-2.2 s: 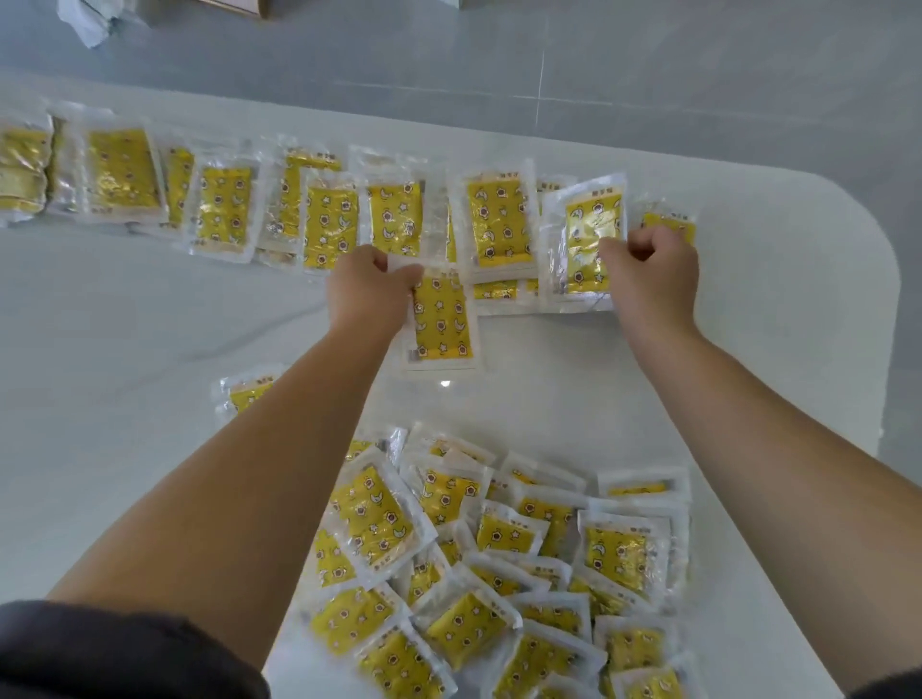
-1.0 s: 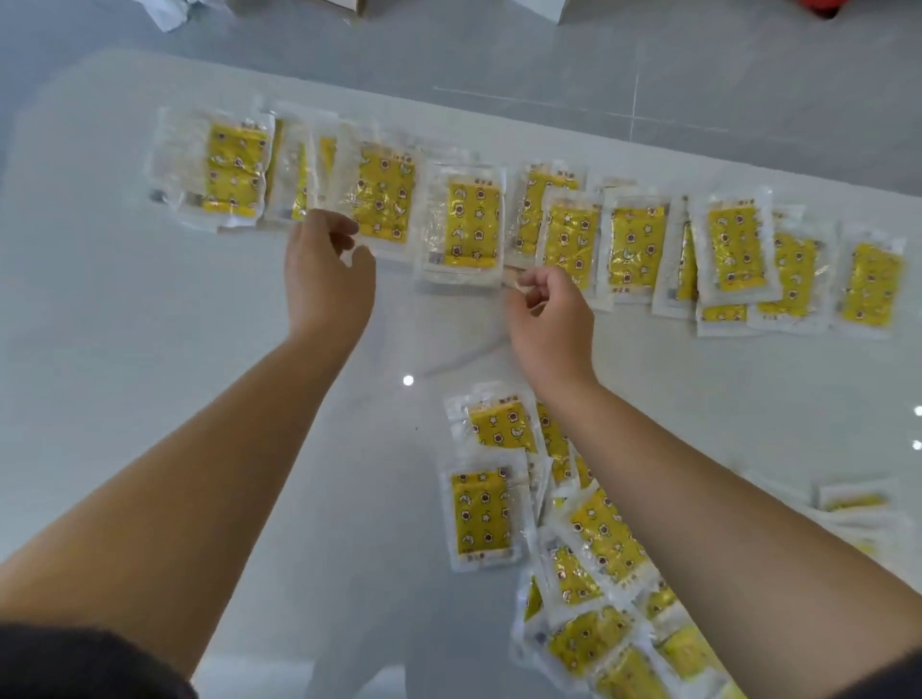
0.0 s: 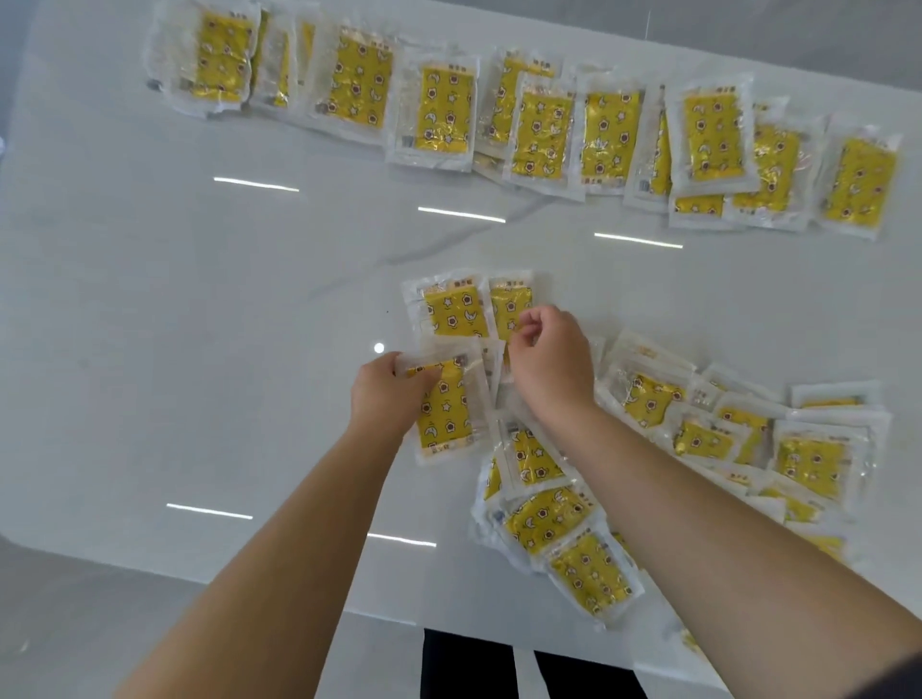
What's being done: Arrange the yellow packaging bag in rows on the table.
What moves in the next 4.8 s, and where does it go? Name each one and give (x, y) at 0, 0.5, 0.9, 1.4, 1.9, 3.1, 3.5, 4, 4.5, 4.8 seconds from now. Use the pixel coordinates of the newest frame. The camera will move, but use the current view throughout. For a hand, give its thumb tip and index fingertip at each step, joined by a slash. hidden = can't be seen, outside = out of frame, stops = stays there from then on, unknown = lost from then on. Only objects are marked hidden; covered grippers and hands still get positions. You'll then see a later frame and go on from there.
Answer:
yellow packet in clear wrapper: (444, 404) (439, 407) (424, 413) (334, 253) (211, 76) (260, 77) (241, 88) stops
yellow packets in clear wrappers: (454, 308) (472, 318) (506, 297) (444, 180) (277, 67) (525, 114) (514, 109) stops
yellow packet in clear wrapper: hidden hidden (453, 311) (453, 311) (453, 311) (453, 311) (453, 311) (466, 318) (439, 394) (428, 424)
yellow packets in clear wrappers: (570, 417) (570, 417) (570, 417) (570, 417) (570, 417) (570, 417) (570, 417) (570, 417) (548, 401) (544, 387)
left hand: (433, 366)/(426, 367) (439, 364)/(441, 358) (418, 373)/(413, 359) (299, 208)/(300, 198) (169, 6)/outside (289, 117)/(282, 47) (365, 164)/(370, 122) (475, 332)/(437, 334) (443, 408)/(420, 404) (433, 438)/(419, 432)
right hand: (523, 326)/(520, 316) (479, 303)/(509, 305) (528, 272)/(542, 275) (471, 173)/(477, 160) (284, 47)/(310, 40) (521, 82)/(549, 83) (553, 167)/(556, 147) (591, 357)/(583, 343) (541, 431)/(575, 364) (553, 404)/(578, 348)

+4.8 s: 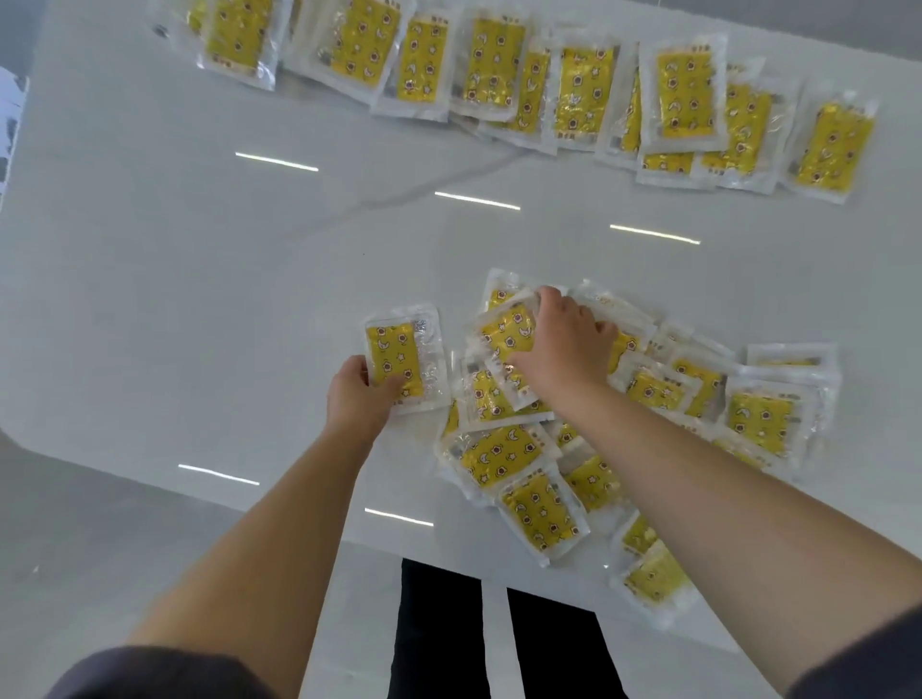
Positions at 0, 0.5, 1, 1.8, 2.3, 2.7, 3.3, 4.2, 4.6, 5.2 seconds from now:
yellow packet in clear wrapper: (395, 360) (387, 400) (464, 466) (489, 453) (440, 329) (471, 115) (508, 59) (526, 81) stops
yellow packets in clear wrappers: (509, 334) (480, 377) (482, 374) (517, 335) (588, 226) (631, 91) (698, 64) (582, 85) stops
yellow packet in clear wrapper: hidden hidden hidden hidden hidden (509, 327) (509, 327) (509, 327) (515, 321) (484, 321)
left hand: (399, 374)/(387, 369) (386, 425)/(392, 405) (456, 463)/(462, 450) (467, 453)/(466, 463) (436, 336)/(429, 343) (468, 118)/(471, 118) (500, 51)/(484, 78) (514, 275)/(485, 249) (525, 321)/(469, 304) (483, 315)/(466, 319)
right hand: (514, 348)/(541, 296) (504, 369)/(483, 345) (500, 373)/(497, 359) (529, 343)/(529, 319) (576, 235)/(591, 216) (610, 92)/(633, 76) (697, 52)/(708, 69) (715, 254)/(711, 222) (601, 309)/(601, 281) (613, 315)/(623, 325)

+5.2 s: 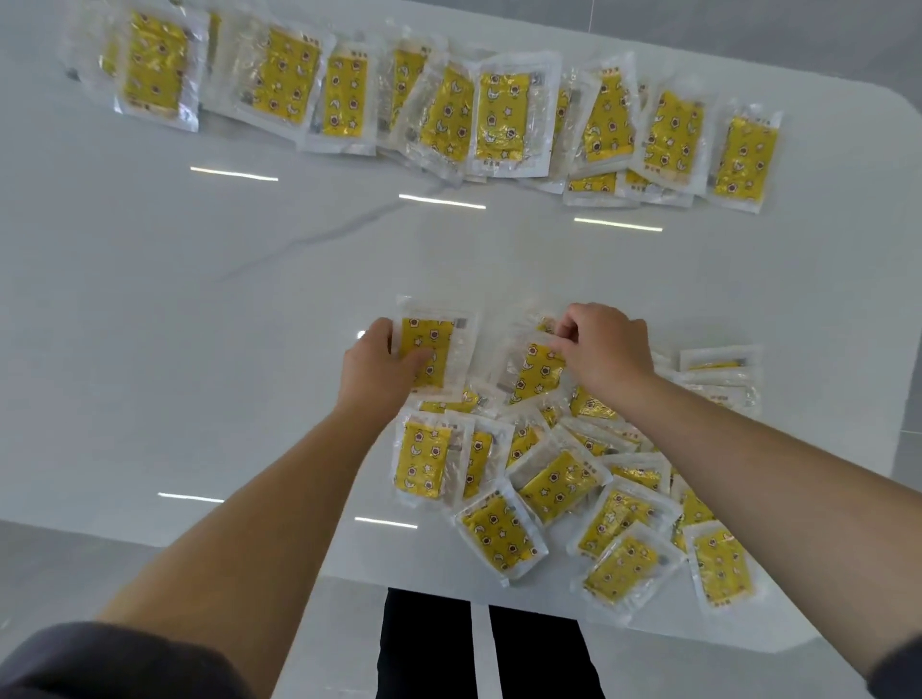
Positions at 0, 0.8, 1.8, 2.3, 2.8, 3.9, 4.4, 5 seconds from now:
yellow packet in clear wrapper: (425, 350) (428, 433) (262, 87) outside (200, 76) (191, 72) stops
yellow packet in clear wrapper: (537, 370) (512, 340) (380, 140) (369, 89) stops
yellow packet in clear wrapper: hidden hidden (419, 180) (420, 118) (445, 106) (459, 189) (448, 99) (448, 91)
left hand: (424, 344)/(407, 349) (416, 421)/(414, 421) (250, 71)/(247, 67) outside (149, 30)/(149, 23) (438, 209)/(419, 198) (416, 108)/(420, 115) (503, 325)/(497, 310)
right hand: (550, 334)/(560, 343) (535, 292)/(541, 298) (395, 83)/(408, 99) (371, 23)/(396, 34) outside/(448, 30) (500, 211)/(503, 198) (500, 137)/(490, 138) (593, 315)/(587, 312)

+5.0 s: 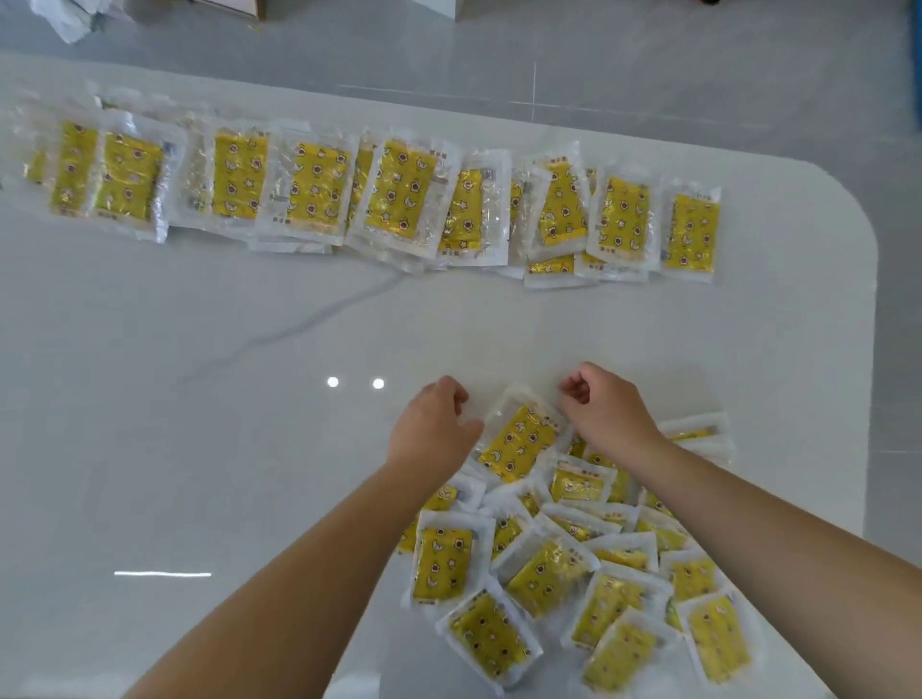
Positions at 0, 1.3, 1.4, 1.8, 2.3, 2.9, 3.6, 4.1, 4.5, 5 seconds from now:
yellow packets in clear wrappers: (429, 507) (407, 512) (421, 510) (428, 505) (412, 430) (519, 227) (502, 194) stops
yellow packets in clear wrappers: (442, 564) (460, 535) (470, 529) (487, 508) (539, 368) (645, 250) (629, 206) stops
left hand: (474, 415)/(467, 397) (380, 494)/(375, 514) (394, 494)/(389, 508) (400, 487)/(395, 502) (382, 423)/(386, 431) (501, 200)/(498, 207) (471, 182)/(454, 156) (558, 377)/(550, 365) (573, 462)/(562, 448) (563, 429)/(569, 437)
right hand: (564, 396)/(557, 392) (495, 499)/(494, 507) (505, 495)/(510, 506) (519, 470)/(517, 476) (587, 363)/(601, 367) (683, 213)/(698, 214) (666, 166)/(670, 147) (671, 364)/(656, 347) (623, 447)/(613, 419) (633, 421)/(634, 424)

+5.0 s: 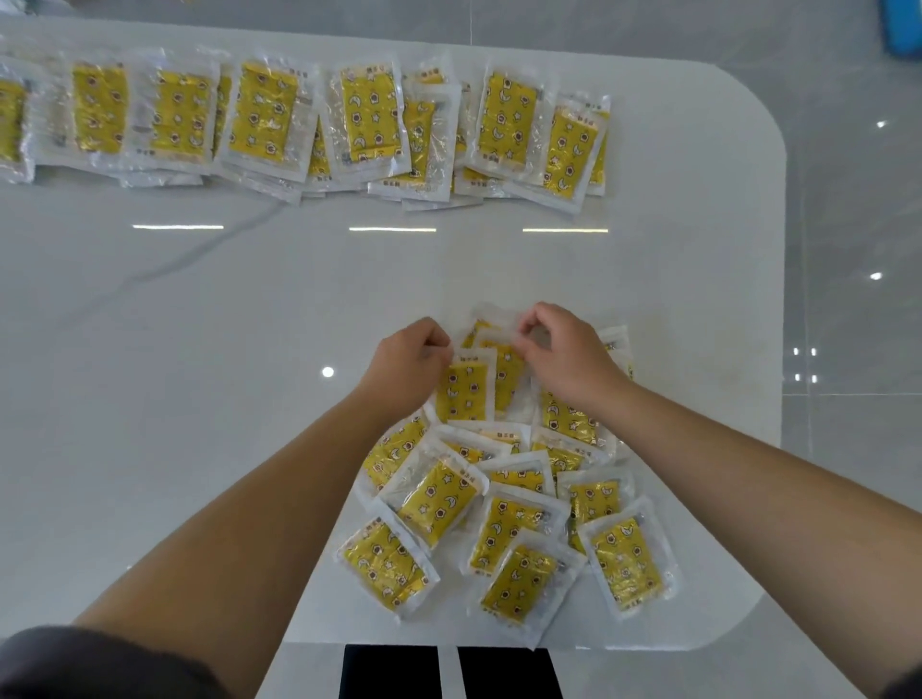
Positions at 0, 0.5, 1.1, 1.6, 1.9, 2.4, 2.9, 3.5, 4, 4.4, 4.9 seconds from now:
yellow packets in clear wrappers: (462, 389) (453, 351) (320, 415) (320, 421) (302, 410) (301, 397) (368, 230) (420, 150) (274, 118) (180, 114) (165, 103)
yellow packets in clear wrappers: (504, 370) (507, 326) (439, 470) (409, 503) (410, 501) (408, 480) (511, 167) (572, 134) (428, 120) (281, 112) (272, 119)
left hand: (444, 347)/(449, 354) (415, 308)/(413, 313) (274, 379)/(274, 381) (278, 381)/(277, 387) (256, 373)/(256, 377) (258, 357)/(257, 363) (323, 183)/(323, 178) (380, 81)/(376, 98) (201, 38)/(229, 43) (103, 20)/(141, 37) (130, 104)/(149, 82)
right hand: (512, 334)/(515, 338) (514, 316)/(511, 312) (436, 476)/(435, 458) (413, 458)/(409, 462) (420, 460)/(410, 465) (422, 460)/(413, 465) (503, 158)/(516, 151) (573, 120)/(579, 114) (446, 111)/(444, 107) (295, 92)/(308, 105) (326, 155)/(332, 141)

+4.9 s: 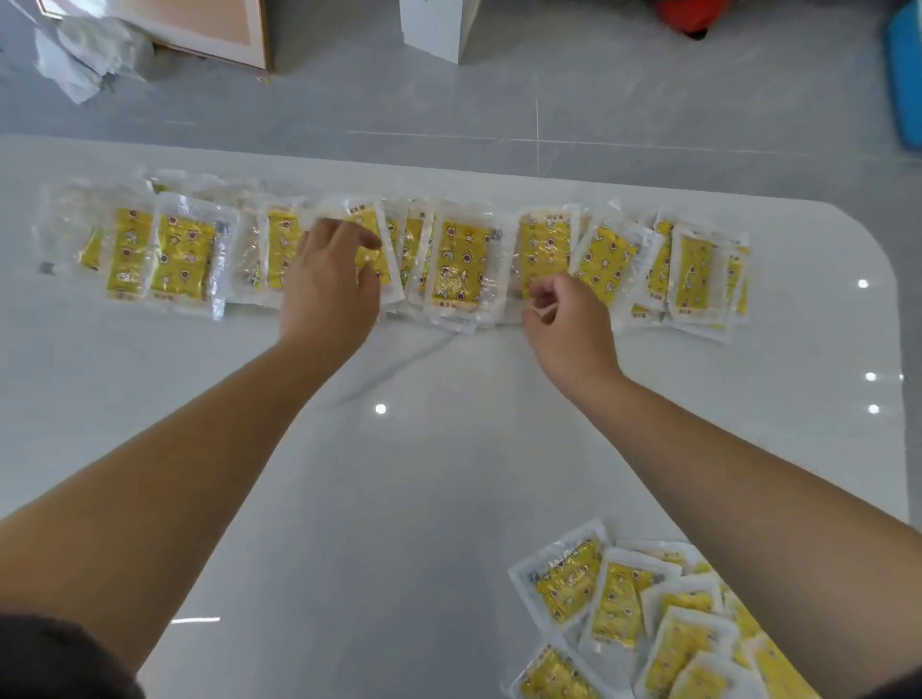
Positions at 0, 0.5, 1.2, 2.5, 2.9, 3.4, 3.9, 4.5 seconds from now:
yellow packets in clear wrappers: (568, 579) (568, 579) (598, 563) (322, 430) (194, 257) (181, 255) (170, 247) (170, 247)
yellow packet in clear wrapper: (684, 602) (684, 602) (672, 596) (449, 425) (328, 284) (332, 284) (338, 336) (322, 251)
yellow packet in clear wrapper: hidden hidden hidden (472, 360) (338, 215) (405, 234) (392, 238) (398, 243)
left hand: (357, 268)/(371, 245) (543, 522)/(541, 499) (629, 574)/(574, 541) (334, 397)/(326, 403) (206, 228)/(197, 238) (168, 202)/(119, 187) (335, 348)/(338, 285) (281, 183)/(298, 182)
right hand: (527, 307)/(530, 292) (653, 506)/(643, 497) (674, 610)/(664, 571) (468, 367)/(475, 363) (314, 211)/(340, 217) (387, 172)/(409, 192) (400, 261)/(397, 222) (403, 279)/(397, 234)

